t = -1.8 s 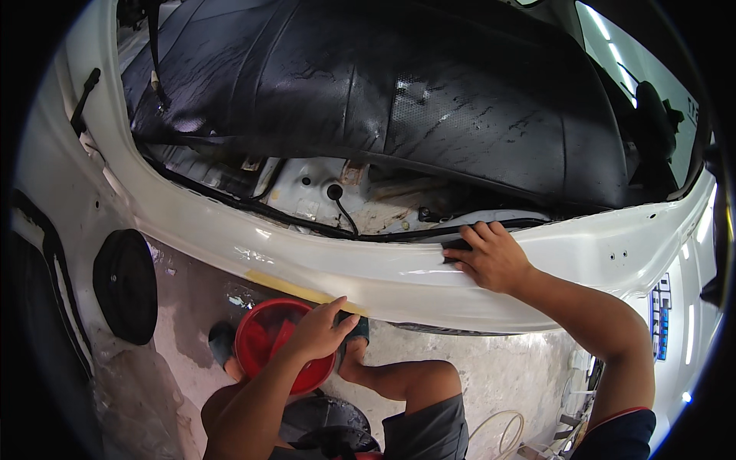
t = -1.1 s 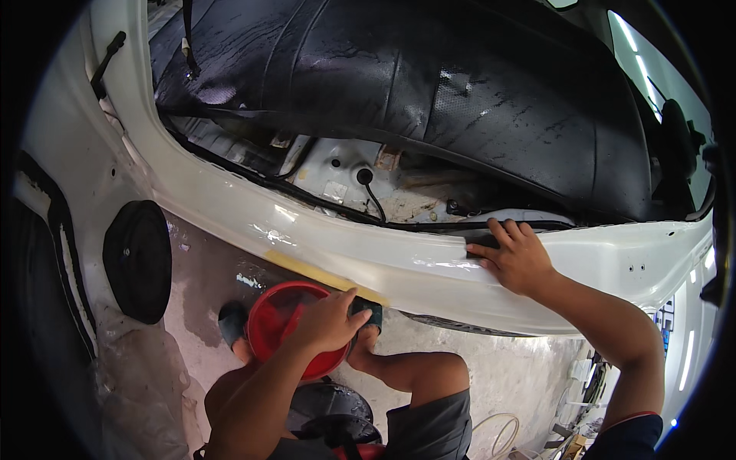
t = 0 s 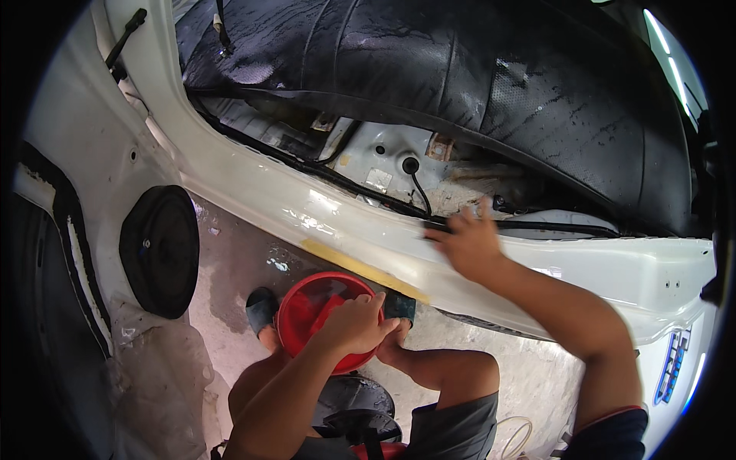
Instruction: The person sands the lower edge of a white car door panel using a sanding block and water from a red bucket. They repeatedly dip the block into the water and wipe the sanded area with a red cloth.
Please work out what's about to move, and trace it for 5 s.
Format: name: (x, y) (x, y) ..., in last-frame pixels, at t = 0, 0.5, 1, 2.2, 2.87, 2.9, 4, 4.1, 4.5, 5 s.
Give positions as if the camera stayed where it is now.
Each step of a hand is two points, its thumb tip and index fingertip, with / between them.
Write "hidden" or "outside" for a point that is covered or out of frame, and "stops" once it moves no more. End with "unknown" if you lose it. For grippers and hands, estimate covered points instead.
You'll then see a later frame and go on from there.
dark gray sanding block: (437, 229) (459, 232) (433, 226) (422, 227) (429, 230) (443, 232) (364, 207) (424, 226) (346, 202) (386, 218)
left hand: (395, 320)/(378, 293) (406, 323)/(390, 293) (406, 323)/(388, 293) (391, 324)/(373, 293) (394, 319)/(375, 289) (393, 320)/(374, 290) (394, 321)/(376, 290) (388, 323)/(370, 293) (393, 323)/(374, 309) (396, 325)/(371, 322)
right hand: (438, 244)/(431, 228) (449, 252)/(442, 239) (428, 245)/(421, 230) (419, 241)/(412, 228) (419, 246)/(412, 229) (431, 250)/(424, 233) (377, 231)/(371, 217) (416, 242)/(410, 228) (359, 224)/(354, 208) (384, 234)/(379, 217)

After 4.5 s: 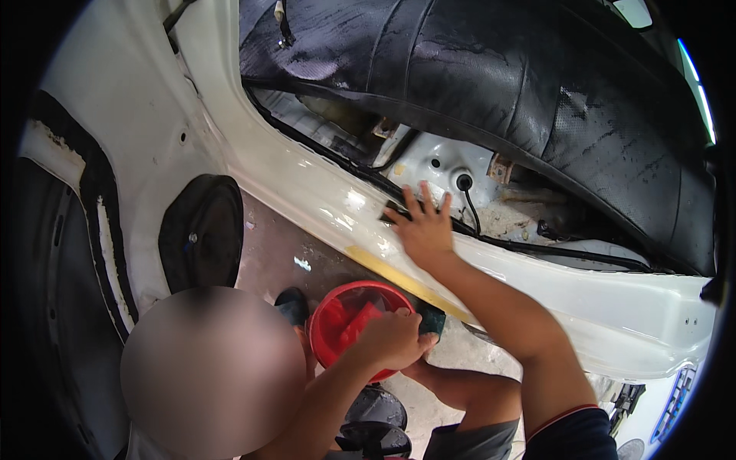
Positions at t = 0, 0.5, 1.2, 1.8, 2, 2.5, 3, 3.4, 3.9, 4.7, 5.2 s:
dark gray sanding block: (394, 212) (432, 231) (330, 173) (376, 201) (302, 157) (328, 171) (355, 189) (366, 194) (364, 195) (345, 182) (440, 234)
left hand: (432, 339)/(412, 323) (435, 341)/(409, 335) (426, 358)/(415, 344) (410, 359)/(385, 365) (419, 359)/(397, 362) (421, 362)/(398, 361) (420, 365)/(397, 363) (426, 361)/(400, 361) (430, 367)/(403, 366) (423, 365)/(393, 364) (418, 351)/(390, 351)
right hand: (405, 236)/(401, 219) (428, 248)/(425, 231) (344, 196)/(338, 178) (361, 208)/(355, 191) (314, 180)/(309, 164) (329, 190)/(325, 174) (344, 199)/(340, 182) (355, 206)/(350, 187) (351, 203)/(347, 184) (332, 189)/(329, 173) (440, 251)/(435, 238)

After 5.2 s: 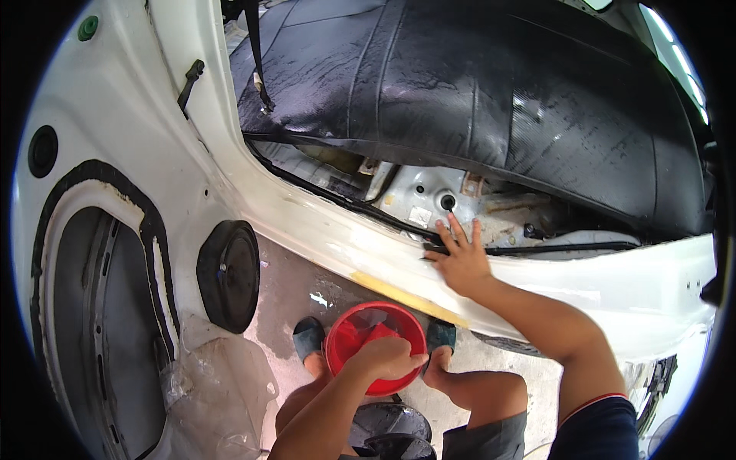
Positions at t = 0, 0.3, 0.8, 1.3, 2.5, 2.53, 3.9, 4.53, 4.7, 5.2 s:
dark gray sanding block: (436, 252) (430, 249) (468, 257) (429, 368) (442, 327) (440, 328) (417, 376) hidden hidden hidden
red cloth: (376, 337) (376, 337) (376, 337) (360, 355) (365, 354) (364, 355) (270, 213) (487, 289) (614, 300) (551, 294)
left hand: (424, 358)/(399, 361) (434, 364)/(407, 369) (405, 356)/(389, 354) (377, 360)/(363, 355) (383, 355)/(371, 349) (380, 355)/(371, 350) (282, 205)/(263, 193) (513, 270)/(474, 262) (631, 296)/(611, 282) (554, 296)/(544, 278)
right hand: (438, 267)/(432, 256) (422, 260)/(416, 245) (469, 278)/(464, 266) (430, 375)/(427, 377) (449, 332)/(439, 344) (445, 335)/(437, 345) (428, 379)/(421, 380) (396, 379)/(391, 379) (390, 375)/(386, 375) (404, 377)/(398, 377)

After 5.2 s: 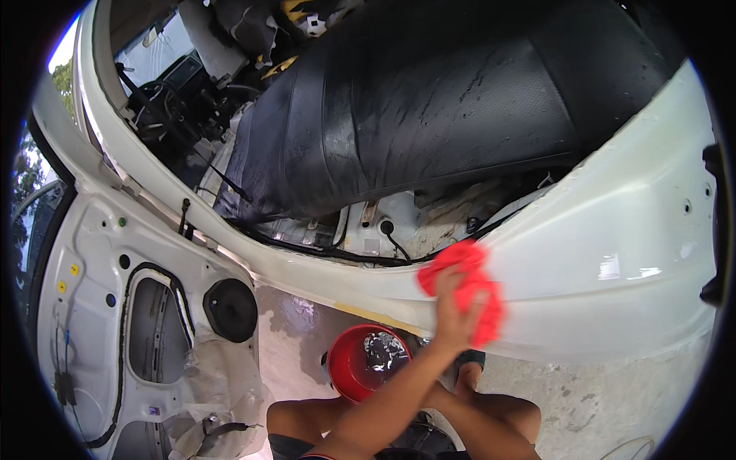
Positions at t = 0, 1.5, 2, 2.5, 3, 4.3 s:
dark gray sanding block: hidden (383, 369) (387, 383) (400, 346) (471, 245) (406, 265)
red cloth: (462, 291) hidden (361, 364) stops
left hand: (483, 292)/(471, 273) (381, 376)/(382, 366) (372, 382)/(377, 375) (387, 347)/(394, 345) (417, 365)/(416, 350) (405, 379)/(402, 363)
right hand: (396, 389)/(397, 390) (381, 371)/(376, 370) (398, 387)/(403, 352) (393, 343)/(395, 339) (472, 260)/(475, 242) (413, 269)/(422, 253)

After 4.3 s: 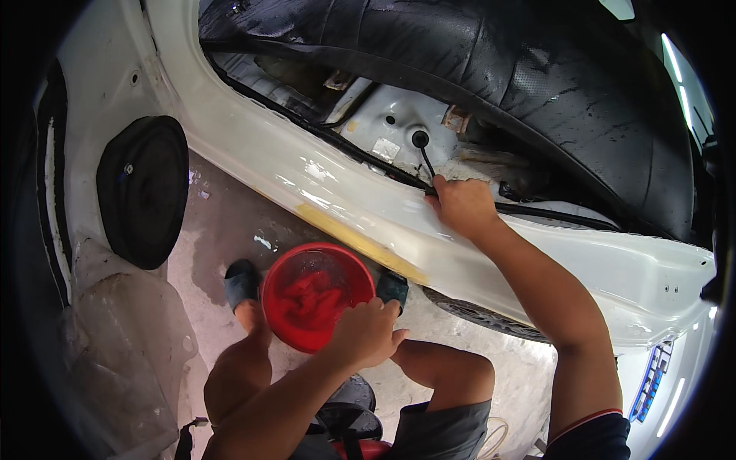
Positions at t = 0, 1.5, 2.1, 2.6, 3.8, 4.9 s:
dark gray sanding block: (431, 194) (359, 162) (381, 175) (357, 165) (381, 236) (380, 258)
left hand: (404, 335)/(391, 311) (416, 328)/(403, 298) (408, 324)/(395, 296) (411, 324)/(399, 299) (365, 238)/(363, 237) (363, 225)/(357, 224)
right hand: (444, 204)/(457, 191) (358, 171)/(373, 154) (382, 179)/(391, 163) (365, 174)/(369, 161) (379, 219)/(372, 226) (383, 220)/(362, 248)

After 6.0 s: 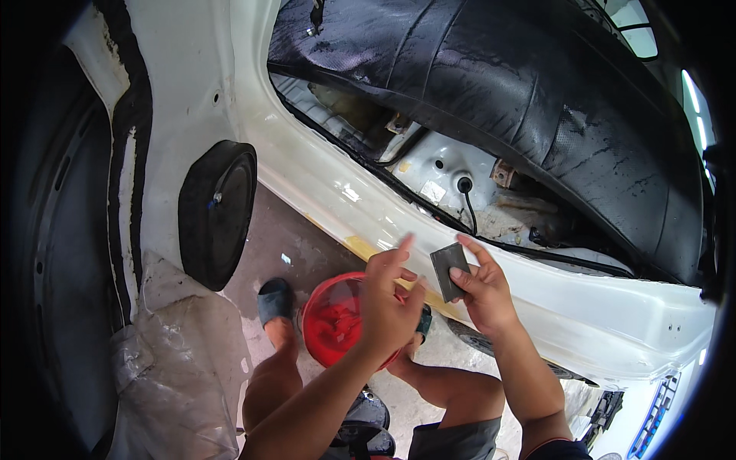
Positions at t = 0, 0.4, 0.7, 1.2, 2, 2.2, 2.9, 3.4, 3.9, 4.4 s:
dark gray sanding block: (451, 271) (443, 269) (433, 206) (418, 204) (402, 204) (413, 214) (347, 163) (342, 158) (330, 154) (307, 137)
left hand: (428, 276)/(426, 262) (421, 271)/(422, 269) (433, 284)/(425, 274) (440, 291)/(432, 283) (434, 293)/(427, 286) (437, 298)/(431, 293) (443, 320)/(430, 313) (439, 348)/(424, 332) (435, 354)/(424, 340) (431, 352)/(426, 335)
right hand: (451, 272)/(459, 238) (440, 263)/(431, 254) (425, 209)/(433, 202) (409, 210)/(427, 210) (417, 209)/(411, 180) (421, 208)/(410, 172) (365, 169)/(366, 136) (359, 171)/(365, 148) (334, 147)/(338, 136) (314, 133)/(316, 126)

